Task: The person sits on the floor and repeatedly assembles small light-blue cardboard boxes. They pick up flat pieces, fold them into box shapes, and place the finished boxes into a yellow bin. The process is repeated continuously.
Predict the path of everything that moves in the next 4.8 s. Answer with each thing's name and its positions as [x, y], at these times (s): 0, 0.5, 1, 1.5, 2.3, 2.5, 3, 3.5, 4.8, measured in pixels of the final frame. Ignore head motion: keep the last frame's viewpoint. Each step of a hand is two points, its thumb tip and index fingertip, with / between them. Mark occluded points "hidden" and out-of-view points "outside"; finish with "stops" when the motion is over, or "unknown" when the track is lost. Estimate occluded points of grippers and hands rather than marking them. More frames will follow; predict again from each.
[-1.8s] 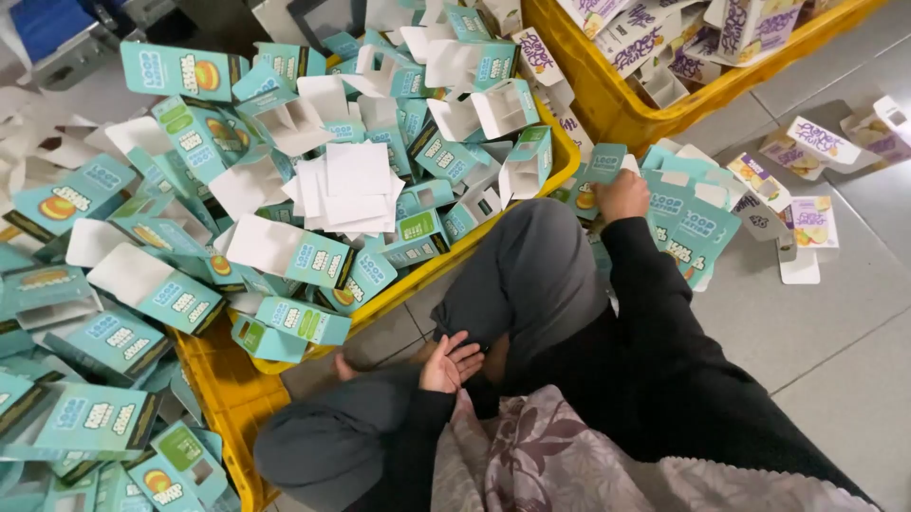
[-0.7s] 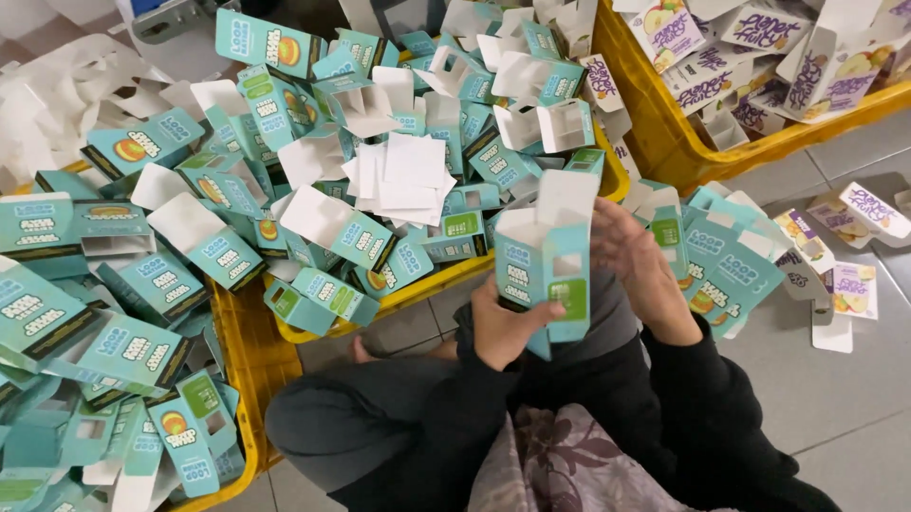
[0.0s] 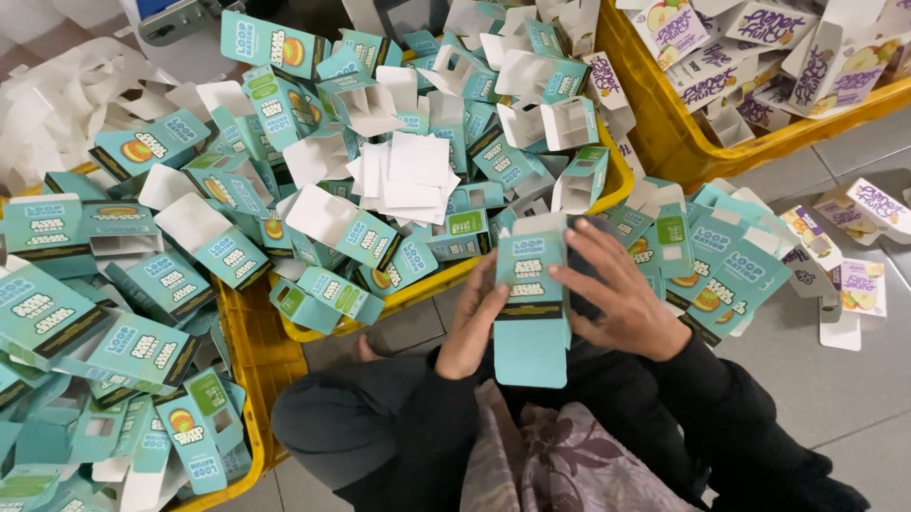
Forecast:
light-blue cardboard box: [531, 296] [526, 312] [516, 348] [500, 321] [502, 317] [501, 320] [503, 325] [471, 358] [477, 355]
white paper insert: [419, 161] [419, 161] [419, 161] [419, 161] [419, 161] [419, 161] [419, 161] [419, 161] [459, 125]
left hand: [505, 288]/[503, 251] [539, 323]/[483, 252] [527, 338]/[488, 312] [538, 337]/[435, 268] [536, 342]/[439, 279] [534, 343]/[439, 279] [533, 351]/[443, 279] [480, 350]/[457, 309] [460, 335]/[477, 331]
right hand: [570, 303]/[545, 269] [546, 308]/[563, 233] [529, 306]/[529, 294] [503, 298]/[512, 277] [516, 290]/[492, 275] [516, 301]/[488, 275] [501, 321]/[478, 295] [471, 225]/[464, 191] [473, 105]/[469, 102]

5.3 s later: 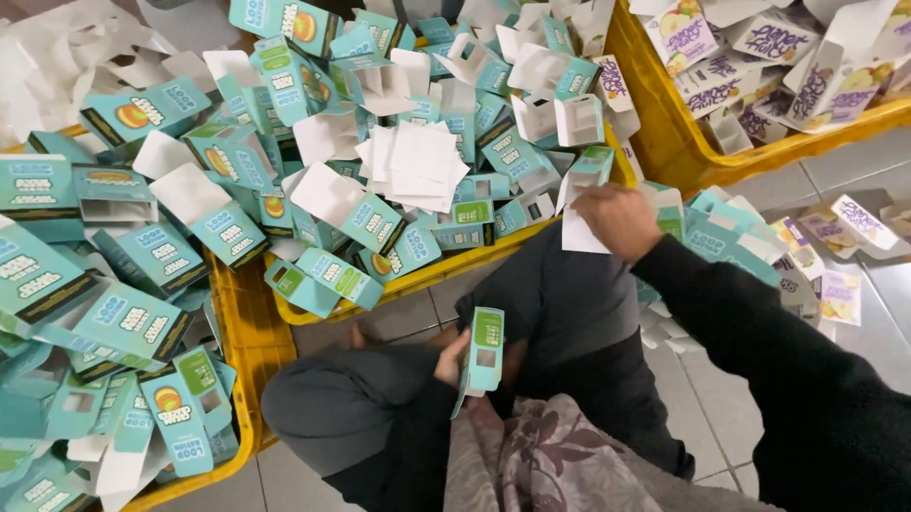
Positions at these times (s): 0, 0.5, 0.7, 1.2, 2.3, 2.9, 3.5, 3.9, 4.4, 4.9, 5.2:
light-blue cardboard box: [483, 353] [475, 345] [475, 341] [477, 289] [468, 298] [479, 311] [549, 28] [491, 26] [465, 104] stops
light-blue cardboard box: [663, 216] hidden hidden hidden hidden hidden hidden hidden hidden [669, 228] [727, 227]
white paper insert: [585, 228] [595, 232] [599, 223] [591, 235] [466, 308] hidden hidden hidden hidden hidden hidden
left hand: [470, 329]/[489, 329] [456, 327]/[490, 329] [458, 324]/[489, 325] [449, 280]/[472, 273] [433, 281]/[464, 287] [448, 292]/[474, 300] [488, 317]/[515, 328] [488, 319]/[516, 328] [492, 323]/[518, 333] stops
right hand: [574, 206]/[580, 213] [599, 243]/[583, 220] [599, 222]/[591, 214] [604, 249]/[602, 220] [480, 298]/[482, 320] [483, 353]/[472, 322] [547, 49]/outside [486, 50]/outside [708, 209]/[717, 187] [672, 243]/[692, 230] [761, 224]/[767, 221]

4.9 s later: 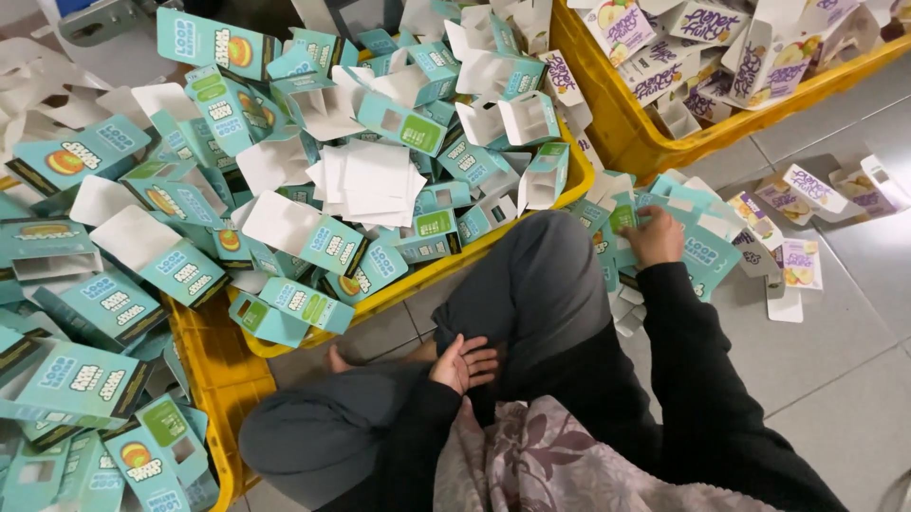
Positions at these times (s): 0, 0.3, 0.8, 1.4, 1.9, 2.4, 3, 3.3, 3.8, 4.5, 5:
light-blue cardboard box: [615, 220] [668, 214] [451, 337] [433, 342] [437, 347] [456, 376] [453, 385] [449, 380] [449, 354] [450, 359] [447, 362]
left hand: [459, 333]/[485, 339] [457, 335]/[481, 338] [468, 386]/[464, 333] [438, 340]/[423, 317] [413, 331]/[356, 296] [431, 352]/[420, 326] [430, 359]/[422, 341] [421, 357]/[390, 327] [486, 376]/[404, 305] [481, 381]/[407, 306] [479, 382]/[396, 307]
right hand: [623, 233]/[640, 217] [701, 207]/[707, 203] [481, 312]/[468, 303] [471, 306]/[450, 282] [461, 306]/[434, 268] [464, 330]/[447, 317] [457, 340]/[440, 264] [457, 330]/[446, 297] [452, 314]/[456, 311] [456, 316]/[442, 314] [453, 345]/[435, 316]

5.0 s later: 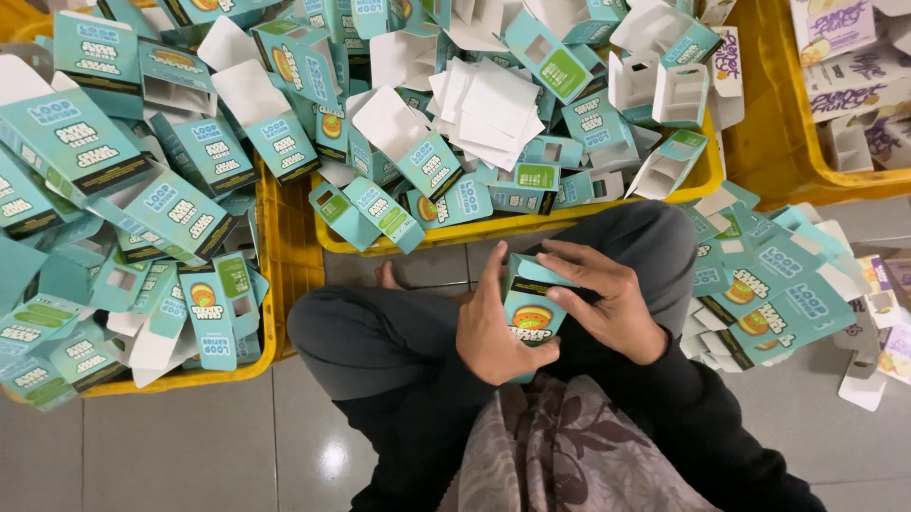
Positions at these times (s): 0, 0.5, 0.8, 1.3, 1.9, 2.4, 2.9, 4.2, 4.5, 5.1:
light-blue cardboard box: [534, 307] [548, 305] [559, 310] [565, 316] [560, 316] [686, 123] [600, 6] [635, 28] stops
light-blue cardboard box: hidden hidden hidden hidden [729, 228] hidden hidden [754, 225] [871, 156] [619, 249]
left hand: [554, 338]/[501, 238] [566, 337]/[521, 254] [572, 345]/[536, 257] [572, 347]/[546, 263] [566, 350]/[540, 262] [487, 274]/[510, 281] [504, 274]/[504, 272] [502, 285]/[501, 281] [575, 308]/[552, 253] [633, 284]/[597, 221]
right hand: [547, 293]/[541, 258] [538, 284]/[537, 253] [556, 289]/[550, 261] [567, 277]/[556, 261] [555, 326]/[543, 276] [760, 139]/[760, 80] outside [791, 225]/[791, 227] outside [615, 292]/[601, 291]

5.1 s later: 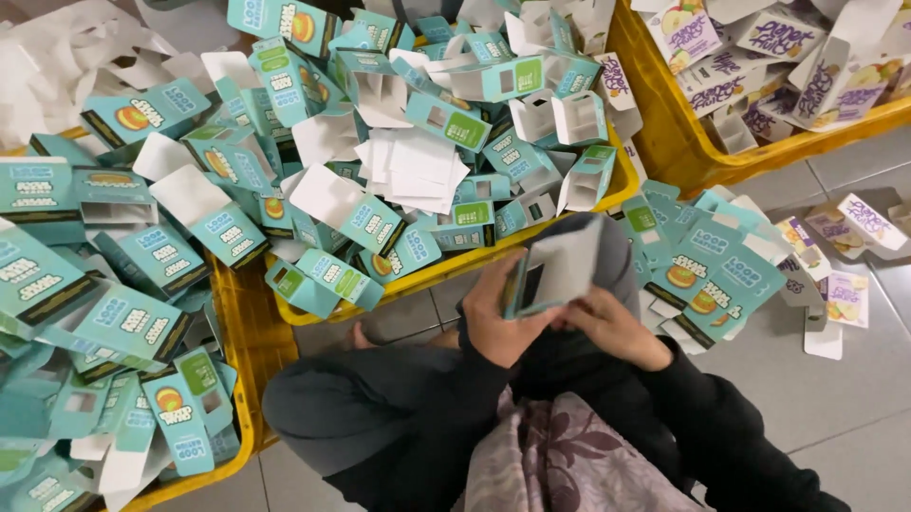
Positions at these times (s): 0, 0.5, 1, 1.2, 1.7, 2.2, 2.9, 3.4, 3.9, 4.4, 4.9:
light-blue cardboard box: [548, 273] [520, 266] [515, 323] [510, 338] [499, 341] [518, 308] [513, 317] [478, 363] [461, 337] [454, 335] [445, 330]
white paper insert: hidden hidden hidden hidden hidden [424, 159] [424, 159] [424, 159] [415, 147] [416, 132] [461, 218]
left hand: [571, 303]/[524, 251] [546, 308]/[477, 248] [508, 320]/[474, 258] [500, 323]/[484, 284] [490, 314]/[440, 260] [541, 340]/[483, 266] [532, 342]/[483, 272] [507, 380]/[451, 317] [458, 332]/[460, 306] [453, 331]/[453, 302] [454, 340]/[414, 242]
right hand: [564, 311]/[552, 312] [530, 287]/[568, 225] [542, 280]/[514, 247] [539, 297]/[519, 283] [521, 305]/[531, 242] [530, 281]/[533, 279] [524, 294]/[501, 268] [478, 350]/[462, 320] [423, 158]/[428, 126] [457, 121]/[451, 110] [503, 224]/[524, 178]

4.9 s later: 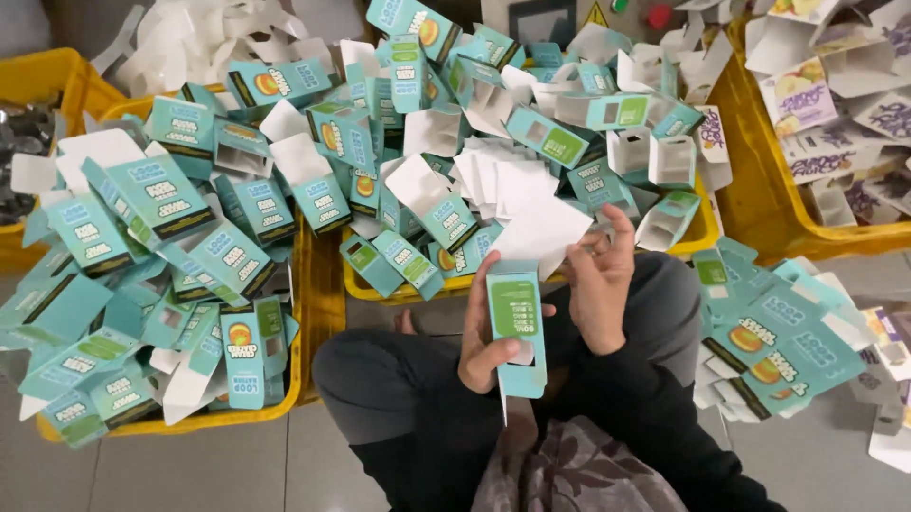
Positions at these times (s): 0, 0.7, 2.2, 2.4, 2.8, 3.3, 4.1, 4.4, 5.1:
light-blue cardboard box: [517, 330] [540, 367] [463, 296] [464, 294] [475, 302] [477, 298] [483, 287] [484, 323] [766, 61]
white paper insert: [542, 233] [542, 281] [541, 308] [529, 316] [501, 344] [482, 333] hidden hidden hidden
left hand: [515, 344]/[491, 248] [543, 409]/[517, 285] [420, 269]/[476, 270] [418, 278]/[475, 273] [442, 287]/[483, 281] [423, 276]/[470, 294] [450, 272]/[482, 294] [456, 315]/[483, 318] [501, 334]/[516, 340]
right hand: [575, 248]/[604, 209] [546, 299]/[538, 273] [568, 326]/[547, 332] [565, 324]/[552, 331] [545, 372]/[513, 359] [500, 372]/[469, 347] [499, 294]/[500, 322] [487, 374]/[481, 329] [756, 101]/[776, 65]

